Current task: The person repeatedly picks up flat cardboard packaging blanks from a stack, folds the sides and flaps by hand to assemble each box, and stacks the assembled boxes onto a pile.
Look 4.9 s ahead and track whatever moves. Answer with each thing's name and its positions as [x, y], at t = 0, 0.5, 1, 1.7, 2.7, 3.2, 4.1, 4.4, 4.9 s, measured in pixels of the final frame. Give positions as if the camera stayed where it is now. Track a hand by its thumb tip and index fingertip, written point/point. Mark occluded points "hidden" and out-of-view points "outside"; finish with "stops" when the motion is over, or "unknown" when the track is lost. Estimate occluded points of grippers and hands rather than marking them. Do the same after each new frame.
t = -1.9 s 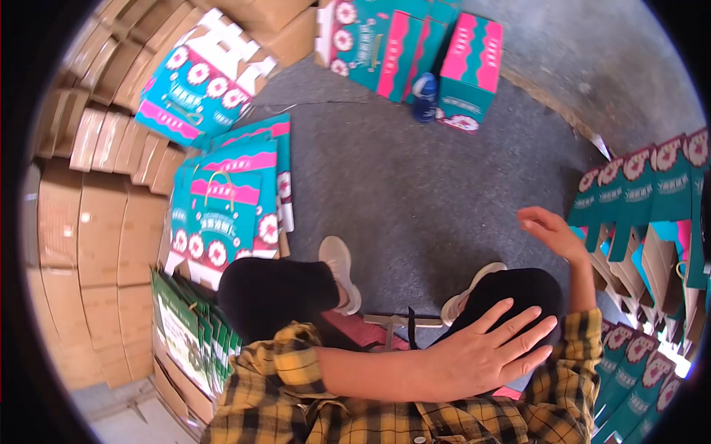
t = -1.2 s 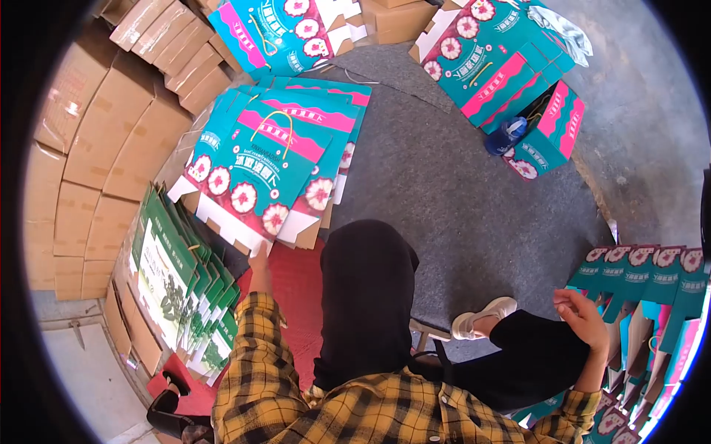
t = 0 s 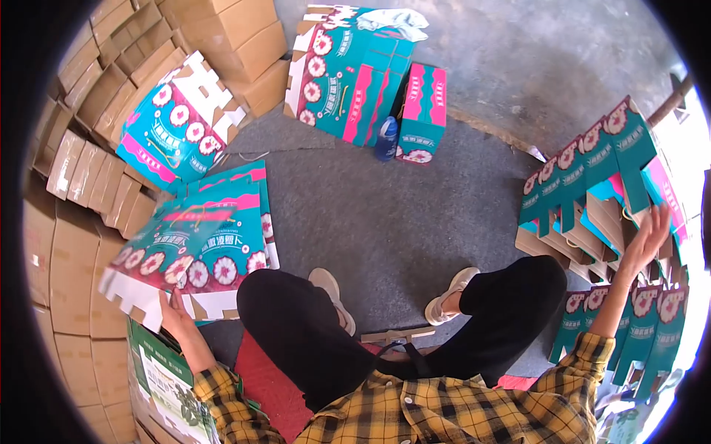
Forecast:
teal and pink cardboard gift box: [183, 253] [227, 170] [447, 217] [450, 215] [433, 232] [458, 219] [446, 239] stops
left hand: [160, 287]/[161, 284] [188, 235]/[181, 226] [433, 295]/[432, 266] [391, 163]/[371, 132] [427, 246]/[424, 234] [418, 254]/[425, 222] [417, 300]/[431, 264] [422, 310]/[427, 269] [420, 325]/[423, 296]
right hand: [655, 218]/[671, 210] [544, 231]/[545, 209] [466, 208]/[451, 203] [468, 210]/[456, 206] [443, 245]/[460, 205] [481, 197]/[475, 187] [471, 195]/[454, 173] [453, 176]/[449, 152] [456, 167]/[454, 155]

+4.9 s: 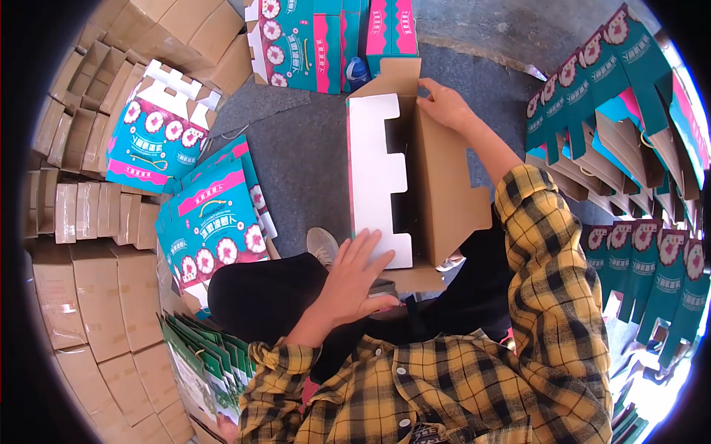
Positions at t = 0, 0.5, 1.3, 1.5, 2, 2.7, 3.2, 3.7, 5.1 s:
teal and pink cardboard gift box: [411, 180] [417, 184] [410, 161] [413, 161] [413, 160] [418, 165] [407, 163] [419, 197] [406, 174]
left hand: [393, 288]/[394, 254] [436, 266]/[436, 237] [387, 219]/[374, 199] [383, 207]/[351, 181] [401, 218]/[387, 188] [364, 197]/[336, 163] [300, 181]/[321, 184] [329, 193]/[347, 194] [318, 174]/[321, 170]
right hand: [422, 96]/[420, 82] [444, 101]/[438, 100] [488, 133]/[481, 126] [469, 144]/[461, 109] [451, 178]/[434, 151] [463, 139]/[463, 117] [475, 94]/[475, 99] [479, 117]/[467, 140] [445, 157]/[455, 147]

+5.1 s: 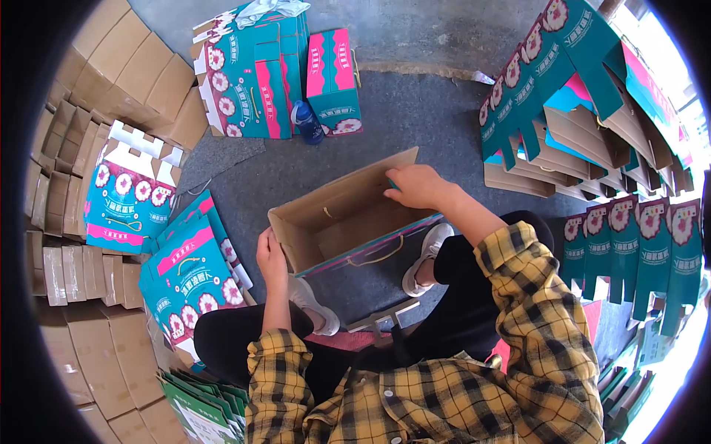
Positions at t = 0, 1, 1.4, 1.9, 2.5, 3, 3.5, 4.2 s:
left hand: [271, 229]/[275, 223] [292, 249]/[296, 242] [293, 250]/[293, 242] [298, 234]/[301, 226] [314, 255]/[295, 226] [316, 254]/[297, 224] [314, 249]/[282, 228] [311, 246]/[296, 242]
right hand: [388, 193]/[398, 180] [404, 164]/[411, 156] [405, 203]/[387, 170] [400, 202]/[381, 173] [399, 203]/[378, 172] [411, 203]/[422, 196] [414, 211]/[425, 185] [413, 210]/[422, 189]

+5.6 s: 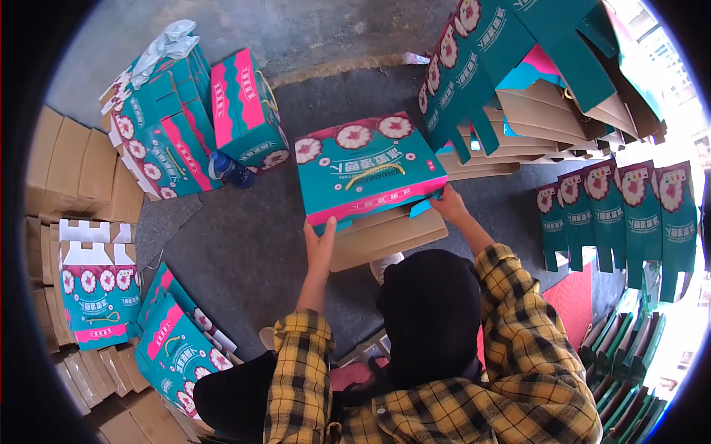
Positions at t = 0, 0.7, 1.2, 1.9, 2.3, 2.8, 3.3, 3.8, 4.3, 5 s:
teal and pink cardboard gift box: [369, 178] [378, 143] [381, 128] stops
teal and pink cardboard gift box: [183, 355] [183, 355] [183, 355] [183, 355] [183, 355] [191, 363] [198, 357] [190, 353] [184, 355] [147, 358]
left hand: [331, 216]/[313, 209] [341, 172]/[328, 171] [383, 271]/[398, 234] outside [169, 415]/[159, 406] [232, 391]/[232, 387] [234, 386]/[240, 386] [239, 385]/[243, 384] [233, 382]/[238, 381] [132, 397]/[135, 391]
right hand: [429, 195]/[438, 181] [429, 168]/[431, 159] [424, 217]/[427, 212] [462, 260]/[453, 239] [454, 362]/[457, 316] [354, 420]/[340, 412] [366, 414]/[353, 407] [355, 407]/[344, 399] [357, 412]/[345, 404] [335, 391]/[318, 379]

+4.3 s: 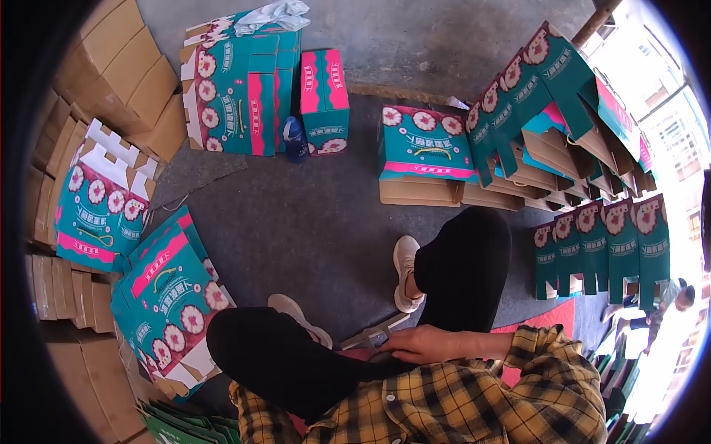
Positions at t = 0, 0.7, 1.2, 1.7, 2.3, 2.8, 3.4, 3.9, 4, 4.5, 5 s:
teal and pink cardboard gift box: [172, 305] [141, 281] [294, 266] [369, 251] [388, 253] [369, 210] [368, 218] [368, 216] [368, 215] [351, 217] [317, 238]
left hand: [222, 344]/[226, 345] [115, 302]/[121, 299] [226, 310]/[230, 297] [388, 309]/[388, 315] [402, 296]/[378, 299] [355, 315]/[358, 279] [398, 298]/[386, 262] [401, 304]/[382, 277] [395, 288]/[376, 264] [404, 284]/[390, 259] [296, 305]/[298, 282]
right hand: [396, 353]/[383, 347] [420, 283]/[405, 273] [377, 226]/[366, 225] [378, 250]/[389, 211] [402, 245]/[393, 235] [399, 159]/[392, 160] [385, 163]/[383, 162] [387, 161]/[385, 162] [388, 162]/[386, 163] [397, 162]/[390, 156] [394, 168]/[380, 185]

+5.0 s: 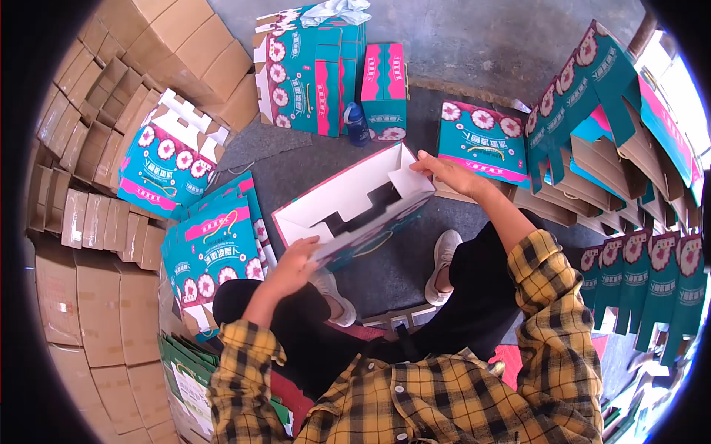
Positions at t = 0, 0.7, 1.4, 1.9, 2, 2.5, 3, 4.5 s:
teal and pink cardboard gift box: [355, 211] [340, 207] [339, 207] [347, 208] [345, 205] [352, 215] [363, 209] [366, 208]
left hand: [317, 261]/[324, 242] [312, 223]/[276, 206] [338, 244]/[321, 217] [342, 245]/[328, 222] [337, 243]/[321, 220] [262, 219]/[282, 233] [284, 223]/[293, 221] [297, 197]/[295, 206]
right hand: [421, 151]/[414, 168] [383, 182]/[392, 152] [385, 214]/[372, 184] [387, 216]/[387, 196] [386, 203]/[388, 185] [414, 143]/[412, 171] [428, 156]/[420, 165] [413, 184]/[420, 172]

